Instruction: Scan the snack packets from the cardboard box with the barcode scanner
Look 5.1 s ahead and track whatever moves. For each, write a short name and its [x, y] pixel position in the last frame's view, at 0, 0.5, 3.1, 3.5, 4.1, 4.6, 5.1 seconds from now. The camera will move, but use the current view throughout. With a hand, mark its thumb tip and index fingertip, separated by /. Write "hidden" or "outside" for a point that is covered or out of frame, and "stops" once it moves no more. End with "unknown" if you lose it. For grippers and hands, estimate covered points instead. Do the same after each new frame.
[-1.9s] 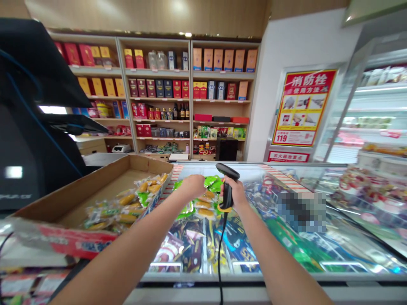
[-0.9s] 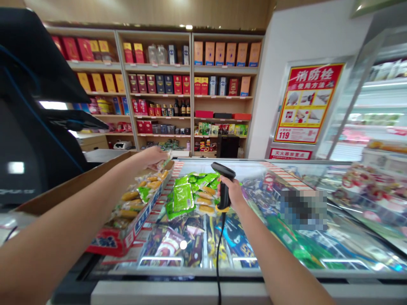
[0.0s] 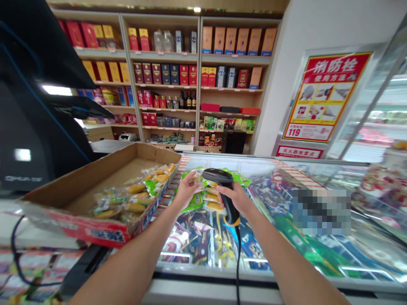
black barcode scanner: [225, 190] [225, 190] [241, 177] [238, 178] [230, 185] [220, 195] [223, 194]
clear-wrapped yellow snack packet: [197, 177] [197, 177] [220, 181] [220, 181] hidden hidden hidden
clear-wrapped yellow snack packet: hidden hidden hidden [173, 142] [196, 178] [185, 181] [189, 179]
right hand: [216, 187]/[219, 196] [217, 187]/[218, 194] [236, 170]/[236, 176] [234, 171]/[234, 177] [225, 181]/[222, 185] [213, 195]/[212, 196] [216, 194]/[217, 197]

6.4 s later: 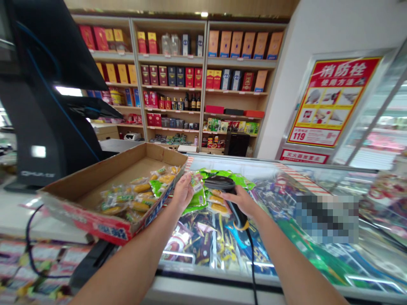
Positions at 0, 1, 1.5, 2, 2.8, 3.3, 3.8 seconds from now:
black barcode scanner: [228, 193] [247, 178] [243, 180] [241, 180] [227, 195] [226, 195] [230, 191]
clear-wrapped yellow snack packet: hidden hidden hidden [171, 157] [192, 175] [193, 175] [196, 176]
left hand: [193, 174]/[193, 175] [190, 159]/[187, 159] [179, 158]/[175, 161] [173, 155]/[166, 153] [193, 178]/[197, 172] [196, 179]/[200, 176] [198, 180]/[199, 179]
right hand: [219, 194]/[224, 202] [244, 171]/[242, 176] [238, 174]/[238, 179] [237, 175]/[236, 181] [219, 195]/[219, 198] [219, 194]/[219, 198] [223, 189]/[223, 193]

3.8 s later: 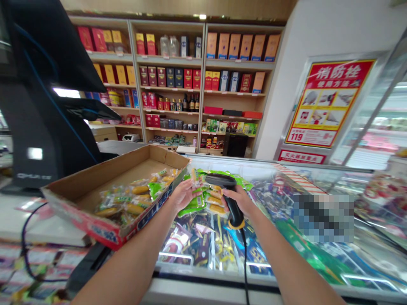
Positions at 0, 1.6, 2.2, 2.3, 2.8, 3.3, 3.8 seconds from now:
black barcode scanner: [228, 192] [238, 182] [231, 190] [225, 195] [219, 197] [220, 198] [236, 184]
clear-wrapped yellow snack packet: [194, 177] [211, 179] stops
clear-wrapped yellow snack packet: hidden [175, 161] [187, 168] [183, 174] [187, 176] [188, 176] [192, 183]
left hand: [196, 181]/[197, 180] [175, 161]/[174, 160] [196, 175]/[193, 174] [195, 176]/[191, 176] [197, 177]/[199, 173] [197, 180]/[195, 179] [200, 178]/[195, 180]
right hand: [220, 190]/[221, 194] [233, 177]/[232, 183] [224, 188]/[224, 192] [219, 194]/[218, 199] [212, 197]/[213, 201] [212, 198]/[213, 201] [231, 179]/[229, 183]

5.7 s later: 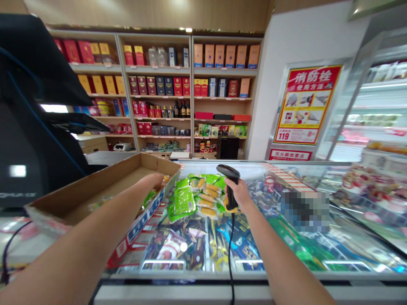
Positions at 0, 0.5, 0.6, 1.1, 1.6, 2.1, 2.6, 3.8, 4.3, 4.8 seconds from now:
black barcode scanner: [230, 183] [228, 183] [228, 183] [225, 187] [218, 193] [217, 193] [217, 193] [221, 188] stops
clear-wrapped yellow snack packet: hidden [163, 168] [173, 165] [189, 180] [186, 184] [190, 183] [189, 183] [191, 197] stops
right hand: [223, 179]/[226, 188] [221, 179]/[225, 190] [220, 180]/[224, 191] [217, 183]/[222, 194] [212, 192]/[213, 196] [211, 191]/[212, 196] [211, 191]/[211, 196] [214, 186]/[217, 195] [212, 189]/[215, 198] [212, 188]/[215, 198]

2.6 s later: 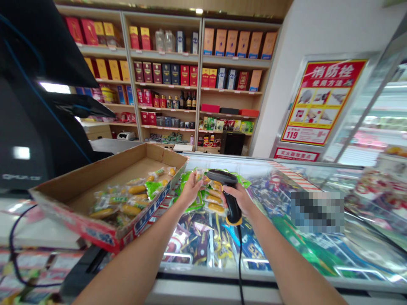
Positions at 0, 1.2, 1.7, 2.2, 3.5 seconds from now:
clear-wrapped yellow snack packet: [198, 177] [200, 191] [200, 191] [200, 191] hidden
clear-wrapped yellow snack packet: hidden hidden hidden [201, 142] [196, 179]
right hand: [222, 187]/[221, 192] [225, 182]/[227, 191] [223, 184]/[225, 195] [223, 184]/[225, 195] [215, 194]/[215, 197]

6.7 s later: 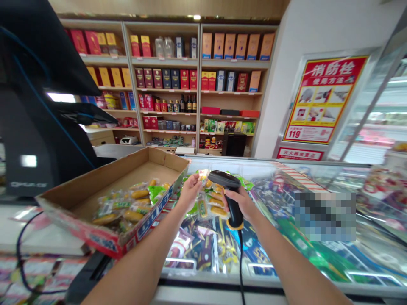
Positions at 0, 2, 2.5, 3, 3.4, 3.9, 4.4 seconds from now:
black barcode scanner: [230, 192] [232, 187] [232, 187] [232, 187] [226, 194] [223, 198] [224, 198]
clear-wrapped yellow snack packet: [202, 175] [183, 231] stops
clear-wrapped yellow snack packet: hidden hidden [174, 135] [198, 179] [192, 179] stops
right hand: [223, 190]/[223, 196] [225, 186]/[225, 193] [225, 185]/[224, 192] [225, 187]/[225, 194] [218, 195]/[219, 200] [215, 201]/[219, 207] [216, 201]/[220, 207]

